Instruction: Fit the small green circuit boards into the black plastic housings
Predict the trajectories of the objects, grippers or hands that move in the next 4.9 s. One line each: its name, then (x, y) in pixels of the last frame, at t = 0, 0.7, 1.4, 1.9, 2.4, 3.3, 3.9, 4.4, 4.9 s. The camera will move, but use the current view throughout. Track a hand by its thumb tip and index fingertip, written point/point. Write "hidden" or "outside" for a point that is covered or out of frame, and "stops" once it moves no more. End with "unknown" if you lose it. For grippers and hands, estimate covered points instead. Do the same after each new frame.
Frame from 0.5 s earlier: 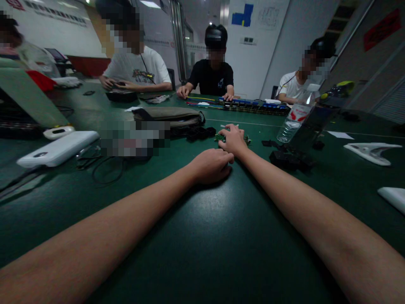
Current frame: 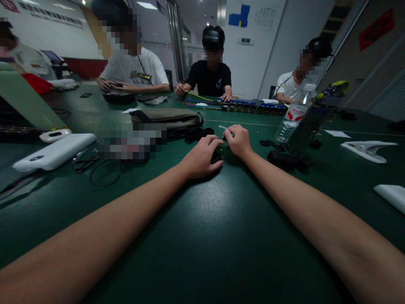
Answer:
small green circuit board: (222, 146) (222, 153) (226, 160) (225, 163) (225, 162) (229, 162) (228, 162) (231, 161) (228, 164)
left hand: (221, 162)/(223, 147) (220, 163)/(221, 151) (220, 165)/(224, 157) (221, 165)/(222, 159) (222, 165)/(222, 159) (223, 165)/(225, 159) (225, 166)/(228, 159) (220, 174)/(218, 155) (217, 166)/(216, 153)
right hand: (226, 130)/(222, 137) (272, 145)/(268, 139) (262, 147)/(265, 141) (265, 146)/(266, 142) (269, 144)/(270, 137) (240, 153)/(232, 149) (228, 164)/(227, 163) (228, 167)/(228, 159) (229, 169)/(223, 161)

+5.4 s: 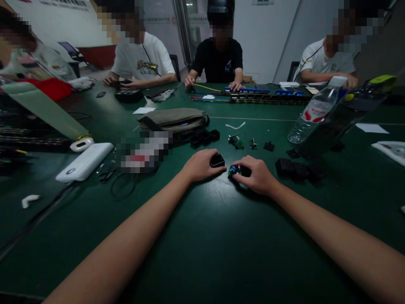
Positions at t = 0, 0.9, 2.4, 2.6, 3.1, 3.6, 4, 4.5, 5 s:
small green circuit board: (234, 171) (238, 170) (240, 172) (241, 171) (242, 172) (241, 173) (238, 177) (240, 174) (241, 174)
black plastic housing: (217, 161) (217, 169) (220, 172) (221, 172) (223, 167) (223, 167) (222, 169) (225, 173) (225, 178)
left hand: (226, 169)/(219, 161) (224, 177)/(221, 165) (224, 182)/(224, 169) (224, 181)/(221, 168) (221, 174)/(222, 164) (223, 177)/(220, 166) (226, 179)/(225, 160) (226, 185)/(225, 169) (228, 191)/(229, 170)

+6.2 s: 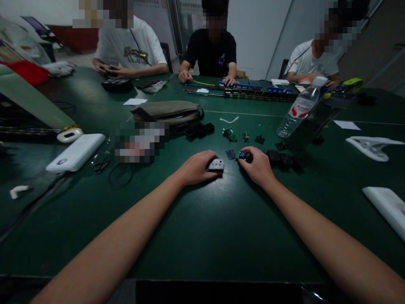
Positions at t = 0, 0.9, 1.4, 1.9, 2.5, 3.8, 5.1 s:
small green circuit board: (243, 156) (235, 169) hidden hidden hidden hidden hidden
black plastic housing: (216, 166) (217, 165) (220, 167) (222, 166) (222, 166) (222, 166) (224, 161)
right hand: (240, 160)/(239, 154) (229, 169)/(225, 162) (225, 174)/(221, 162) (226, 174)/(225, 162) (225, 175)/(224, 161) (225, 174)/(224, 161) (226, 171)/(226, 159)

